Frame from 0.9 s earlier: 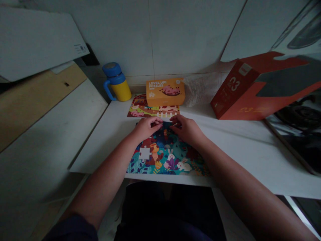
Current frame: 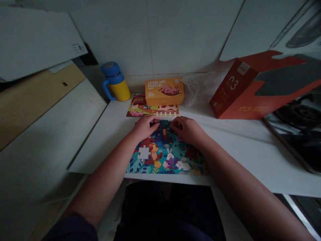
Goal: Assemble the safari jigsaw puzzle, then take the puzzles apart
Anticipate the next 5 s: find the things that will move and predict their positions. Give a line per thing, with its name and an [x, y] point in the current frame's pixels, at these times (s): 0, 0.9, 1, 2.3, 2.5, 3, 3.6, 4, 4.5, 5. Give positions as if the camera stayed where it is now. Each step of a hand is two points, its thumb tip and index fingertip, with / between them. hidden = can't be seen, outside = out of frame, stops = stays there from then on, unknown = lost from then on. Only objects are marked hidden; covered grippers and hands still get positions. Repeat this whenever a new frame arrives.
reddish-brown puzzle piece: hidden [188, 155] [188, 155] [188, 155] [185, 160] [182, 169] [134, 164] [133, 165] [141, 162] [139, 166]
left hand: [158, 124]/[160, 121] [153, 125]/[160, 128] [153, 125]/[159, 128] [179, 160]/[177, 151] [178, 158]/[176, 148] [169, 156]/[166, 150] [136, 152]/[136, 148] [136, 147]/[142, 145] [147, 145]/[153, 144] [144, 149]/[150, 146]
right hand: [174, 128]/[173, 126] [192, 151]/[192, 143] [195, 158]/[191, 147] [176, 129]/[181, 133] [176, 129]/[181, 133] [176, 130]/[181, 133] stops

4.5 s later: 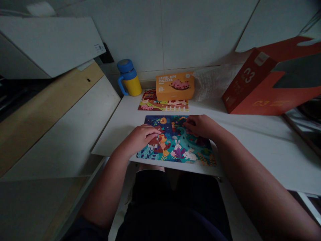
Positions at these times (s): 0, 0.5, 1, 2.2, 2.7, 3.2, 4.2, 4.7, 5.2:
reddish-brown puzzle piece: [153, 141] [152, 142] [140, 144] [151, 141] [154, 142] [154, 142] hidden hidden hidden
left hand: [157, 134]/[162, 134] [153, 137]/[160, 136] [143, 143]/[144, 140] [149, 141]/[148, 139] [151, 142]/[151, 139] [153, 145]/[154, 140] [168, 150]/[166, 133] [173, 143]/[170, 126] [174, 138]/[171, 123]

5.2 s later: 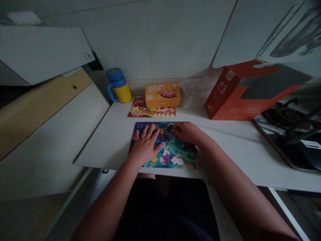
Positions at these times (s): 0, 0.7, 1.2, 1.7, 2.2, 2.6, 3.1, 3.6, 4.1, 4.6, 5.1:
left hand: [163, 144]/[160, 130] [160, 142]/[158, 134] [158, 141]/[158, 142] [160, 142]/[155, 147] [159, 142]/[155, 143] [159, 140]/[157, 130] [165, 144]/[157, 129] [180, 154]/[172, 136] [191, 168]/[184, 144] [191, 170]/[185, 145] [136, 120]/[133, 115]
right hand: [172, 131]/[176, 133] [172, 131]/[176, 133] [172, 131]/[176, 133] [172, 131]/[176, 133] [172, 131]/[175, 133] [172, 131]/[176, 133] [172, 131]/[175, 133] [172, 131]/[176, 133] [172, 131]/[175, 133] [185, 123]/[188, 125] [185, 123]/[188, 125]

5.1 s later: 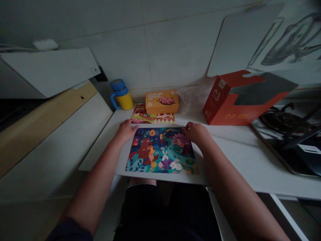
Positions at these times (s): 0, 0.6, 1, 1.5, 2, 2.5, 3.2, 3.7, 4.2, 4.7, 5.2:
teal forest animal jigsaw puzzle: [162, 149] [162, 149] [162, 149] [162, 149] [162, 149] [162, 149] [154, 152] [137, 149] [124, 149] [119, 144] [119, 143]
red and yellow farm jigsaw puzzle: [153, 116] [154, 116] [155, 116] [159, 115] stops
small orange puzzle box: [162, 102] [163, 103] [164, 103] [167, 104] stops
right hand: [184, 129]/[187, 130] [183, 128]/[186, 130] [183, 128]/[187, 130] [183, 128]/[187, 130] [184, 128]/[187, 130] [183, 128]/[186, 128] [176, 132]/[179, 130] [162, 136]/[166, 134] [150, 142]/[155, 144] [141, 154]/[145, 149] [139, 157]/[144, 150]

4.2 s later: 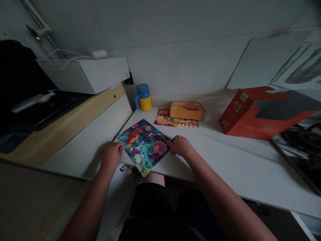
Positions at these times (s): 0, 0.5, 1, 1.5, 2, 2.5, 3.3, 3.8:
teal forest animal jigsaw puzzle: [144, 145] [140, 140] [139, 138] [139, 139] [140, 139] [140, 137] [139, 130] [141, 126]
left hand: [122, 146]/[123, 147] [125, 135]/[124, 133] [129, 129]/[127, 129] [129, 130]/[127, 129] [131, 129]/[129, 128] [133, 125]/[131, 124] [136, 117]/[134, 116] [137, 118]/[134, 116]
right hand: [168, 141]/[171, 144] [159, 151]/[163, 147] [157, 153]/[162, 148] [156, 124]/[154, 120] [157, 123]/[156, 120] [153, 159]/[149, 154] [141, 150]/[141, 149] [142, 144]/[143, 144]

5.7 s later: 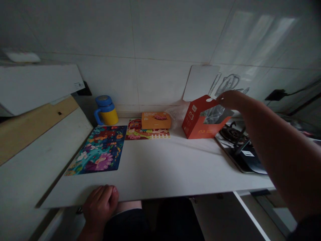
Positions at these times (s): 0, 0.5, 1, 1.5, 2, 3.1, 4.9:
clear plastic bag: hidden [236, 85] [219, 100] [157, 155] [156, 162] [160, 169] hidden
bunch of loose puzzle pieces: hidden [227, 94] [203, 119] [149, 167] [145, 169] [155, 171] [180, 163]
left hand: [114, 188]/[113, 196] [114, 188]/[113, 196] [135, 176]/[139, 184] [138, 159]/[149, 155] [139, 166]/[143, 160] [146, 166]/[147, 158] unknown

